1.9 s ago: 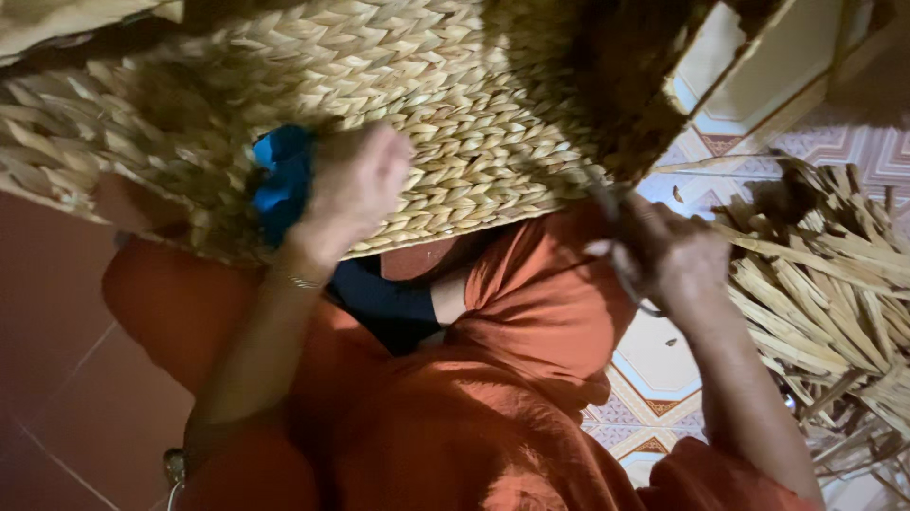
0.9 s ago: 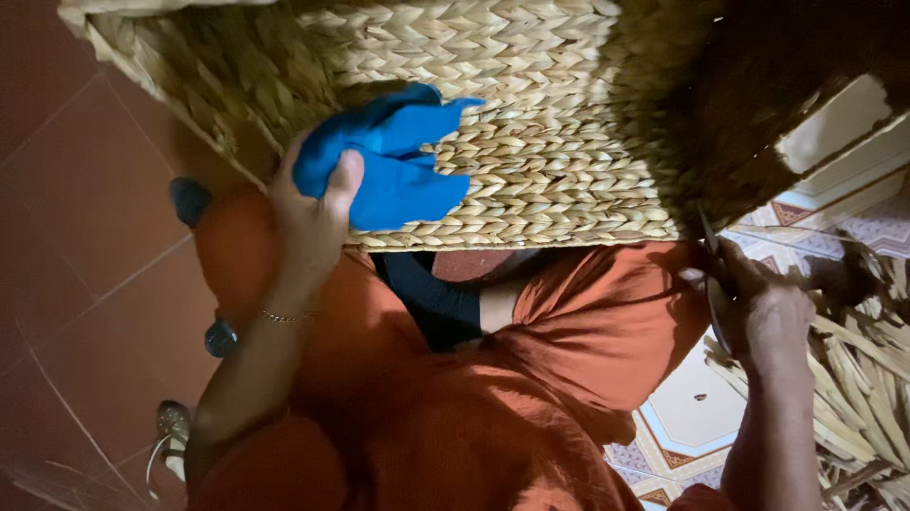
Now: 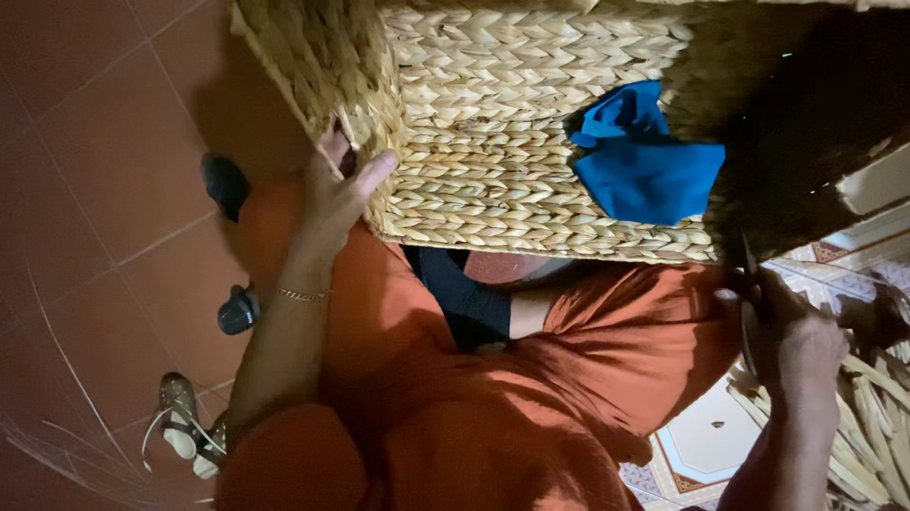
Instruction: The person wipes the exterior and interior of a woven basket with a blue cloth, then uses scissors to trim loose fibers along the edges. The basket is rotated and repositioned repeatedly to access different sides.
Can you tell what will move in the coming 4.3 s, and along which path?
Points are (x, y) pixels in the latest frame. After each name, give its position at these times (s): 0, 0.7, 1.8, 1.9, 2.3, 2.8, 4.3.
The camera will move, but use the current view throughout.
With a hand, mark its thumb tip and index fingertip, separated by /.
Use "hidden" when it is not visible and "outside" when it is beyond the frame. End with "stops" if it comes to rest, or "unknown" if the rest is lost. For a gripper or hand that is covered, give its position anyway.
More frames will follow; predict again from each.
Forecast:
woven rectangular basket: (562, 99) (588, 82) (587, 88) (589, 88) (590, 89) (590, 83) (712, 31)
metal scissors: (749, 291) (488, 201) (470, 189) (466, 189) (456, 194) (462, 185) (565, 199)
left hand: (396, 155)/(359, 95) (393, 169)/(372, 101) (403, 201)/(404, 185) (407, 199)/(407, 189) (410, 202)/(410, 190) (403, 201)/(409, 177) (442, 173)/(432, 118)
right hand: (739, 297)/(755, 281) (502, 214)/(497, 171) (489, 208)/(473, 162) (493, 213)/(476, 166) (469, 210)/(462, 183) (470, 206)/(458, 166) (561, 227)/(572, 184)

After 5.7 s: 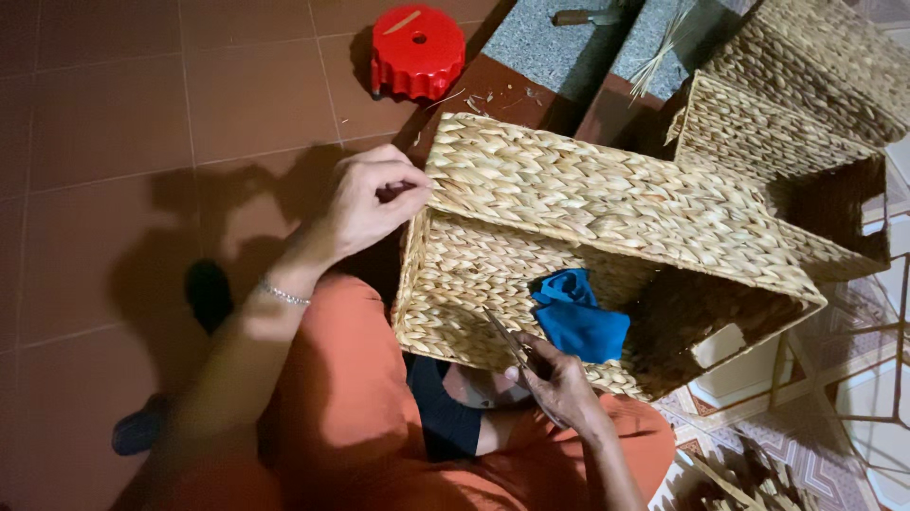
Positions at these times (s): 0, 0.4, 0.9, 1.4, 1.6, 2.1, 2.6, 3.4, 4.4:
woven rectangular basket: (590, 255) (589, 255) (591, 253) (587, 251) (587, 252) (585, 259) (582, 265) (572, 268) (598, 262)
metal scissors: (522, 359) (522, 349) (520, 346) (528, 329) (526, 309) (512, 242) (506, 247) (648, 223) (780, 428)
left hand: (424, 192)/(423, 182) (444, 177)/(437, 177) (446, 179)/(438, 177) (435, 177)/(426, 175) (435, 178)/(430, 175) (430, 238)/(429, 211) (436, 252)/(427, 230) (430, 251)/(420, 213) (544, 273)/(553, 267)
right hand: (512, 371)/(521, 338) (518, 368)/(523, 326) (520, 365)/(523, 320) (520, 355)/(533, 295) (516, 340)/(535, 271) (522, 278)/(515, 219) (512, 277)/(508, 227) (641, 255)/(657, 189) (782, 432)/(776, 412)

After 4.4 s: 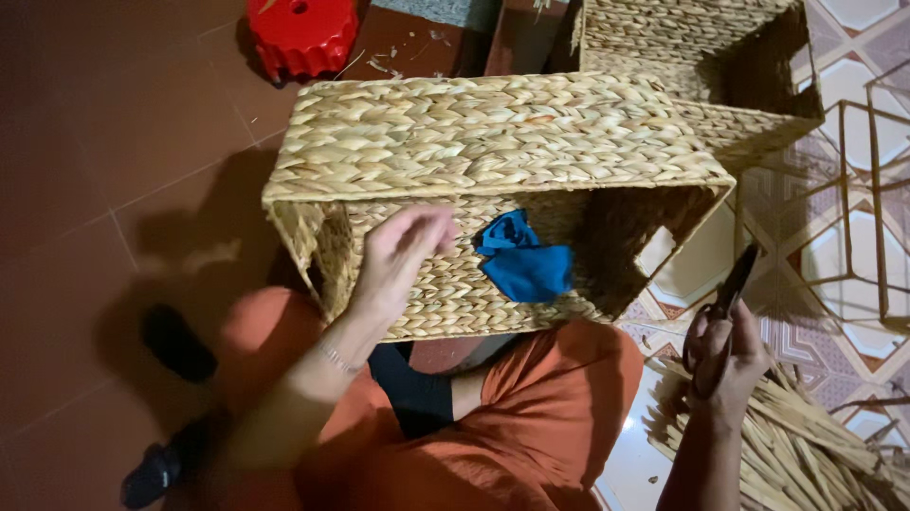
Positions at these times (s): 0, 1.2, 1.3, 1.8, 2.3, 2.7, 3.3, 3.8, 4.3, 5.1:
woven rectangular basket: (491, 199) (469, 203) (467, 203) (466, 199) (467, 196) (469, 199) (460, 211) (483, 213) (471, 201) (459, 215)
metal scissors: (721, 315) (512, 257) (507, 256) (518, 246) (502, 234) (507, 253) (619, 313) (676, 356) (659, 364) (641, 366)
left hand: (438, 225)/(448, 217) (445, 225)/(444, 218) (445, 227)/(445, 221) (447, 226)/(447, 221) (443, 221)/(448, 218) (450, 240)/(459, 241) (427, 239)/(411, 226) (346, 257)/(329, 247) (280, 221)/(260, 198) (283, 186)/(267, 153)
right hand: (722, 319)/(716, 301) (512, 293)/(516, 227) (515, 284)/(506, 221) (538, 256)/(516, 233) (498, 266)/(498, 219) (516, 288)/(500, 225) (619, 345)/(620, 298) (665, 363)/(672, 341) (644, 364)/(668, 369) (510, 302)/(532, 255)

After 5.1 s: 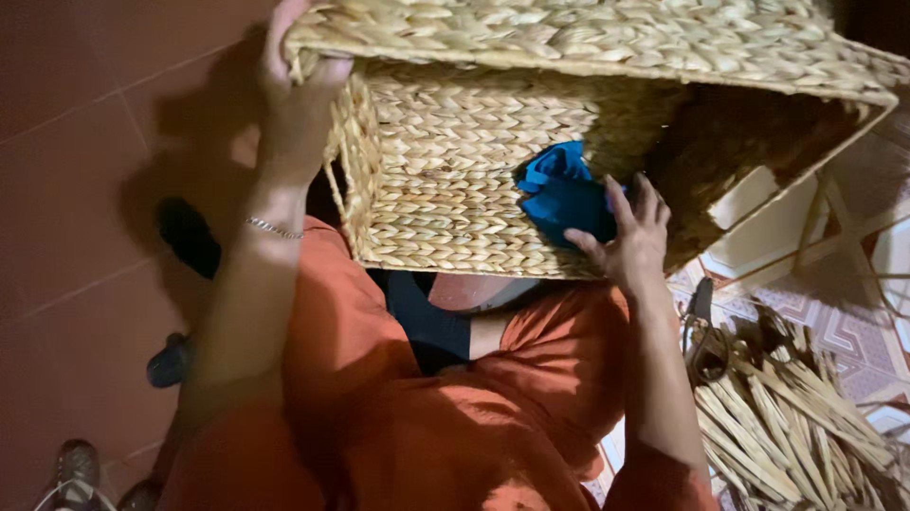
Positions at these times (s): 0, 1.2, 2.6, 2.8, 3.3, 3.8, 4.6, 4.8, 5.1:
woven rectangular basket: (555, 121) (539, 148) (555, 159) (545, 157) (540, 143) (538, 136) (565, 153) (544, 159) (506, 162)
blue cloth: (564, 196) (598, 213) (409, 216) (514, 220) (518, 191) (568, 218) (618, 187) (613, 205) (613, 205)
left hand: (346, 56)/(329, 8) (336, 74)/(320, 28) (370, 97)/(344, 41) (367, 103)/(340, 42) (359, 74)/(335, 38) (352, 53)/(330, 48) (398, 115)/(358, 58) (394, 151)/(355, 87) (359, 197)/(324, 139)
right hand: (574, 233)/(612, 184) (611, 228)/(621, 225) (433, 254)/(433, 230) (541, 234)/(555, 224) (513, 231)/(525, 211) (588, 230)/(602, 214) (622, 228)/(651, 199) (695, 247)/(700, 247) (735, 324)/(732, 320)

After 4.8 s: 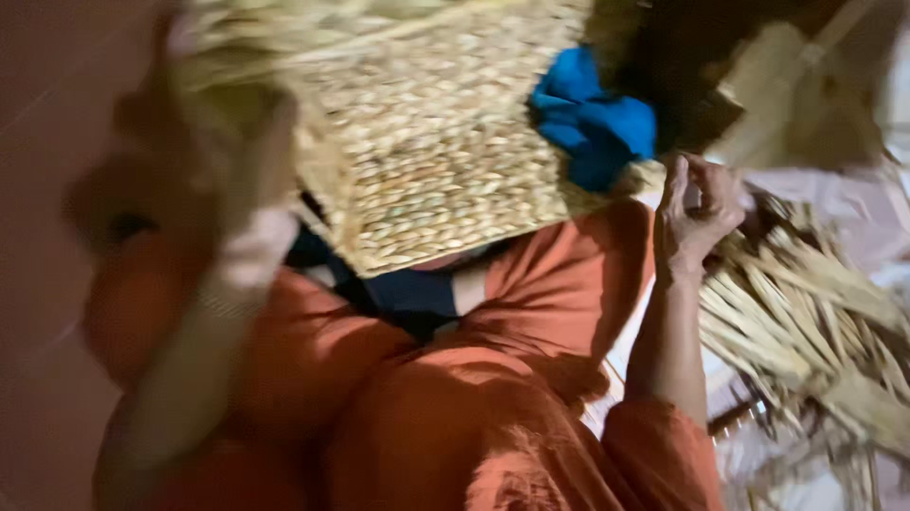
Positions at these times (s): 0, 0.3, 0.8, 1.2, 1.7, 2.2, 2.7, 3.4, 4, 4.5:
woven rectangular basket: (469, 99) (425, 107) (454, 109) (460, 106) (516, 95) stops
metal scissors: (699, 237) (699, 237) (681, 218) (522, 192) (399, 180) (387, 177) (380, 176) (405, 166) (395, 166) (380, 169)
left hand: (296, 125)/(215, 58) (290, 182)/(226, 124) (340, 219)/(288, 167) (312, 247)/(286, 178) (312, 195)/(321, 179) (332, 192)/(345, 174) (335, 192)/(347, 174) (334, 189)/(345, 171) stops
right hand: (678, 159)/(685, 157) (735, 231)/(731, 227) (688, 238)/(700, 235) (540, 228)/(562, 179) (436, 210)/(436, 160) (425, 209)/(436, 172) (423, 208)/(441, 182) (446, 196)/(453, 156) (418, 198)/(426, 158) (415, 197)/(412, 159)

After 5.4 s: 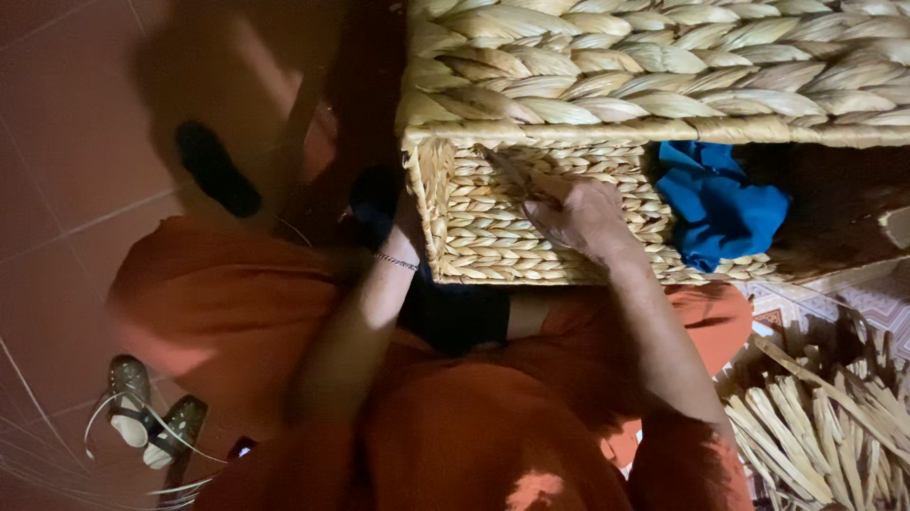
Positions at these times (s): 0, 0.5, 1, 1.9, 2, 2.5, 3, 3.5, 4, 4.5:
woven rectangular basket: (650, 138) (654, 141) (652, 141) (652, 143) (651, 142) (636, 128) (632, 136) (630, 136) (622, 127) (629, 126)
metal scissors: (522, 180) (519, 179) (521, 174) (523, 190) (517, 187) (503, 226) (496, 236) (470, 231) (508, 246) (500, 246)
left hand: (427, 172)/(436, 150) (429, 171)/(439, 148) (430, 172)/(436, 147) (419, 167)/(442, 152) (417, 168)/(438, 153) (404, 184)/(417, 161) (402, 194)/(420, 175) (399, 195)/(419, 179) (398, 177)/(421, 152) (402, 183)/(434, 164)
right hand: (529, 210)/(532, 183) (524, 207)/(530, 176) (517, 202)/(532, 186) (512, 212)/(530, 196) (503, 215)/(521, 189) (506, 245)/(504, 217) (499, 254)/(496, 224) (478, 247)/(479, 225) (515, 264)/(514, 236) (497, 288)/(512, 227)

